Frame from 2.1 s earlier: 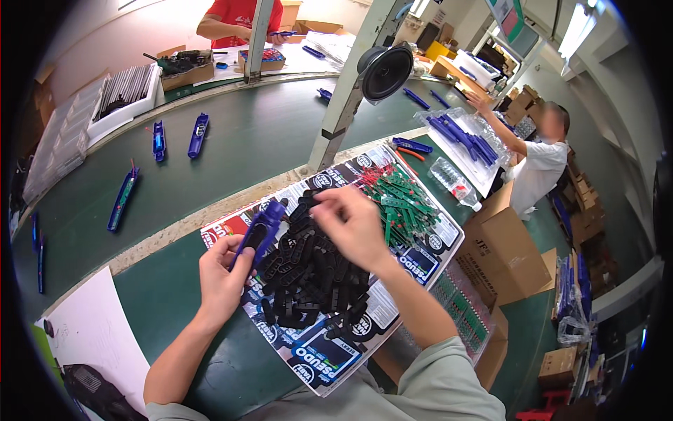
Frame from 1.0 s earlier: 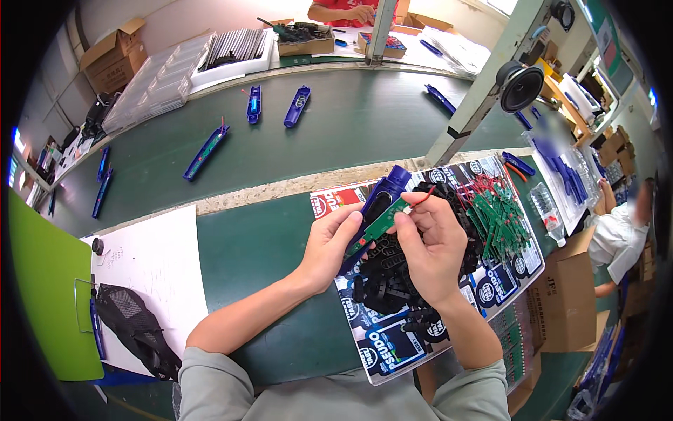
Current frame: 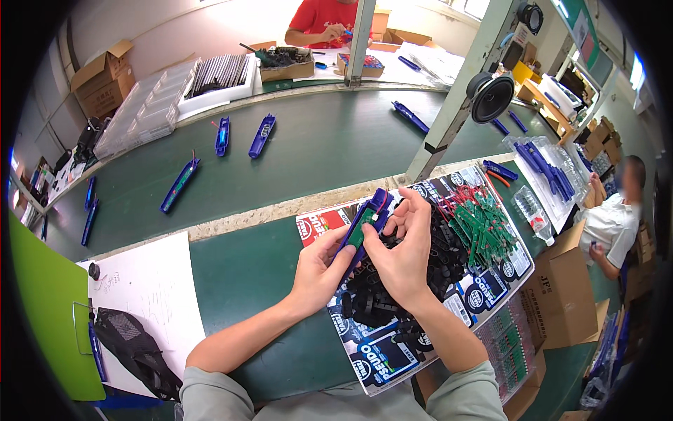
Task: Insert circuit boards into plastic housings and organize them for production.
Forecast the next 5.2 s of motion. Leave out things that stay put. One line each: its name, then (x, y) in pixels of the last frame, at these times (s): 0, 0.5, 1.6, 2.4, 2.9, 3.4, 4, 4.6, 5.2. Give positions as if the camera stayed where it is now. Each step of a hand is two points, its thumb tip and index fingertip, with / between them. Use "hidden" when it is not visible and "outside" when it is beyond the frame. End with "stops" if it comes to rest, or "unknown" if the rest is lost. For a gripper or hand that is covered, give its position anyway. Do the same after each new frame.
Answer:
blue plastic housing: (363, 226) (311, 147) (259, 164) stops
blue plastic housing: (262, 136) (262, 136) (266, 144) (354, 224) (353, 228) (348, 229) (342, 232) (335, 227) (341, 231)
green circuit board with red wires: (362, 228) (311, 147) (259, 164) stops
green circuit board with red wires: hidden hidden hidden hidden hidden hidden (346, 245) (340, 240) (333, 241)
black plastic button insert: hidden hidden hidden (355, 232) (341, 232) (345, 232) (352, 225) stops
left hand: (352, 249)/(356, 227) (305, 161)/(308, 153) (272, 174)/(259, 153) (349, 247)/(354, 238) (337, 243)/(340, 245) (339, 243)/(344, 243) (334, 234)/(353, 229) (330, 230)/(346, 221) (332, 232)/(350, 226)
right hand: (369, 228)/(396, 191) (394, 236)/(401, 214) (364, 261)/(358, 258) (364, 228)/(374, 216) (424, 212)/(428, 199) (461, 215)/(469, 212) (360, 230)/(368, 218) (373, 231)/(375, 209) (358, 235)/(359, 216)

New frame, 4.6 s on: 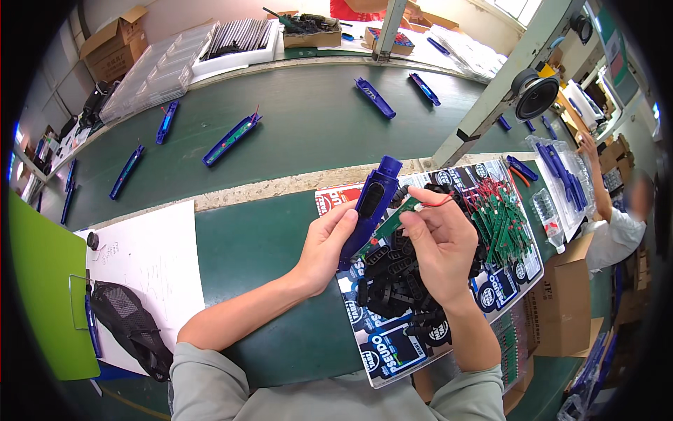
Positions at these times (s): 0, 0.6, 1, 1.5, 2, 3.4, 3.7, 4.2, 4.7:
blue plastic housing: (370, 210) (376, 215) (378, 218) (395, 214) (302, 134) (147, 157) stops
blue plastic housing: (374, 98) (374, 98) (374, 98) (374, 98) (374, 98) (363, 136) (359, 195) (356, 214) (420, 225)
green circuit board with red wires: (385, 229) (374, 228) (372, 230) (394, 212) (302, 134) (147, 157) stops
black plastic button insert: hidden hidden hidden hidden hidden (408, 222) (387, 207) (364, 219) (362, 226)
left hand: (354, 209)/(371, 201) (357, 213)/(375, 207) (359, 216)/(378, 215) (371, 232)/(381, 209) (284, 148)/(287, 141) (329, 184)/(336, 161) (344, 229)/(352, 207) (357, 231)/(362, 216) (351, 232)/(356, 221)
right hand: (403, 217)/(408, 192) (386, 220)/(390, 199) (383, 219)/(385, 200) (387, 213)/(411, 184) (412, 208)/(418, 198) (421, 218)/(415, 212) (394, 208)/(396, 199) (378, 210)/(381, 203) (377, 220)/(402, 176)

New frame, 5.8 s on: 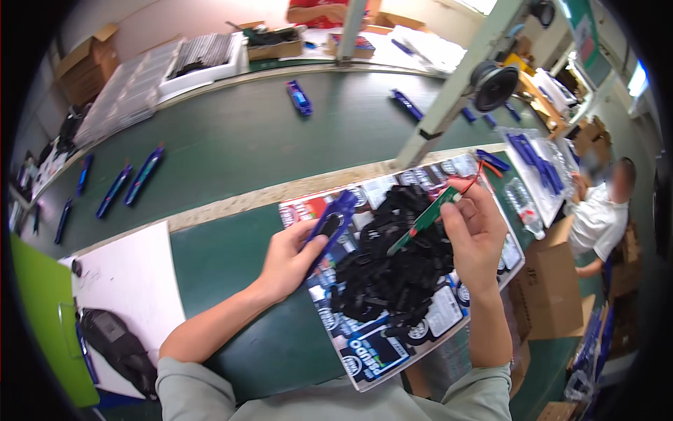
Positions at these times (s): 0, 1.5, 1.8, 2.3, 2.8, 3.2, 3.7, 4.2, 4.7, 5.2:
blue plastic housing: (329, 228) (330, 226) (277, 161) (200, 133) stops
blue plastic housing: (407, 104) (407, 104) (407, 104) (407, 104) (407, 104) (407, 104) (396, 85) (413, 98) (363, 207) (372, 228)
green circuit board with red wires: (425, 220) (329, 224) (271, 164) (197, 143) (181, 151) (168, 158) (151, 168) stops
black plastic button insert: hidden hidden hidden hidden (389, 209) (429, 208) (439, 216) (426, 218) (357, 220) (349, 231)
left hand: (325, 239)/(330, 227) (322, 243)/(331, 218) (261, 180)/(267, 165) (187, 150)/(185, 137) (328, 117)/(329, 104) (370, 123)/(358, 127) (372, 119)/(356, 105) (333, 134)/(339, 123) (330, 239)/(338, 219) (336, 239)/(331, 232)
right hand: (444, 206)/(448, 183) (335, 222)/(362, 180) (394, 192)/(399, 178) (391, 215)/(383, 213) (399, 217)/(400, 207) (428, 217)/(431, 203) (441, 225)/(440, 208) (435, 221)/(436, 215) (373, 216)/(376, 208) (363, 225)/(375, 199)

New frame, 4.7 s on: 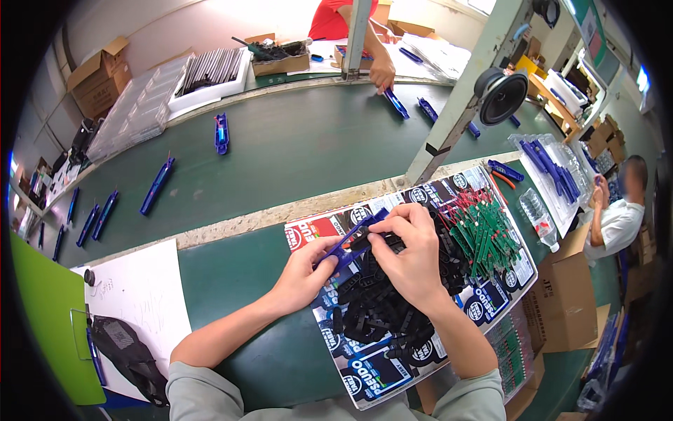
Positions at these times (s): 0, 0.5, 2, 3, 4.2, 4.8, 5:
blue plastic housing: (350, 241) (353, 259) (340, 255) (343, 257) (328, 241) (237, 166) (231, 164)
green circuit board with red wires: hidden hidden (460, 212) (350, 257) (329, 232) (236, 166) (230, 164)
left hand: (334, 259)/(343, 239) (339, 260)/(334, 254) (343, 256)/(353, 245) (332, 252)/(353, 240) (327, 248)/(337, 237) (227, 173)/(228, 163) (221, 168)/(221, 154)
right hand: (376, 238)/(378, 231) (366, 248)/(378, 221) (464, 211)/(478, 183) (359, 253)/(365, 235) (378, 244)/(393, 223) (434, 253)/(438, 247) (443, 249)/(446, 245)

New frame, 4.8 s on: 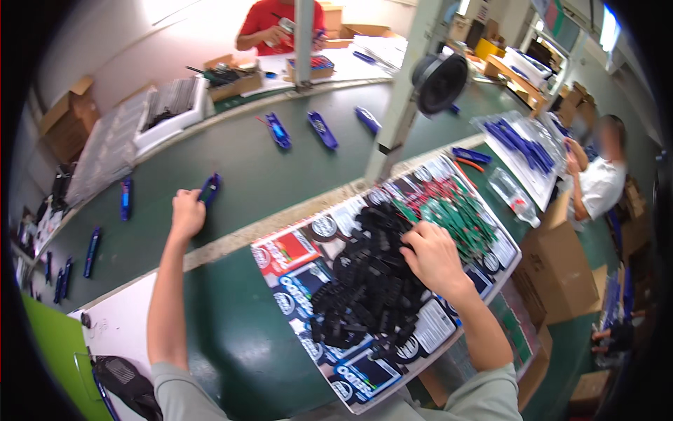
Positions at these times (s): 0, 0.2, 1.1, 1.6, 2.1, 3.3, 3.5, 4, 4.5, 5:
blue plastic housing: (208, 193) (201, 189) (109, 249) stops
blue plastic housing: (323, 129) (323, 129) (320, 149) (324, 175) (294, 246) (323, 263) (323, 263) (317, 256) (307, 262) (311, 258)
green circuit board with red wires: (208, 193) (201, 189) (109, 249) stops
green circuit board with red wires: hidden hidden hidden hidden hidden hidden hidden (384, 218) (305, 282) (294, 278)
black plastic button insert: hidden hidden (410, 252) (393, 228) (313, 250) (324, 260) (325, 260) (325, 252) (319, 246) (320, 243)
left hand: (198, 202)/(198, 192) (191, 198)/(190, 184) (305, 163)/(305, 158) (307, 192)/(309, 182) (309, 264)/(310, 251) (314, 270)/(314, 267) (314, 271)/(315, 266) (318, 264)/(319, 265) (299, 255)/(320, 242) (300, 256)/(319, 244)
right hand: (405, 251)/(408, 244) (413, 246)/(415, 241) (416, 257)/(413, 243) (393, 234)/(396, 223) (326, 244)/(329, 235) (414, 210)/(416, 210) (398, 207)/(405, 207) (396, 210)/(400, 191) (339, 260)/(341, 234) (327, 260)/(328, 245)

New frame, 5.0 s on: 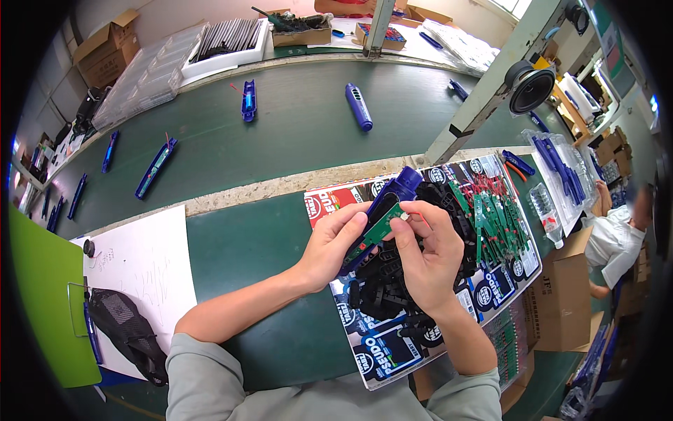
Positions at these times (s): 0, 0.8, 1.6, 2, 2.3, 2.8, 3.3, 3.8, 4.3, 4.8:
blue plastic housing: (380, 217) (380, 206) (242, 121) (213, 141) stops
blue plastic housing: (359, 106) (359, 106) (359, 106) (359, 106) (349, 93) (364, 225) (354, 248) (393, 263) (386, 251) (367, 240)
green circuit board with red wires: (376, 232) (386, 209) (258, 113) (232, 127) (209, 139) stops
black plastic button insert: hidden hidden hidden hidden hidden (380, 233) (358, 245) (359, 241) (359, 237) (359, 232)
left hand: (363, 213)/(381, 206) (368, 224)/(378, 203) (234, 124)/(236, 110) (328, 108)/(303, 98) (322, 118)/(316, 111) (339, 243)/(350, 221) (350, 253)/(355, 236) (344, 253)/(349, 243) (347, 252)/(352, 240) (352, 246)/(356, 238)
right hand: (394, 223)/(400, 206) (385, 209)/(402, 181) (449, 210)/(449, 205) (434, 238)/(438, 222) (446, 225)/(445, 215) (387, 237)/(389, 225) (371, 240)/(375, 234) (386, 237)/(402, 213) (469, 207)/(476, 203) (465, 212)/(476, 207)

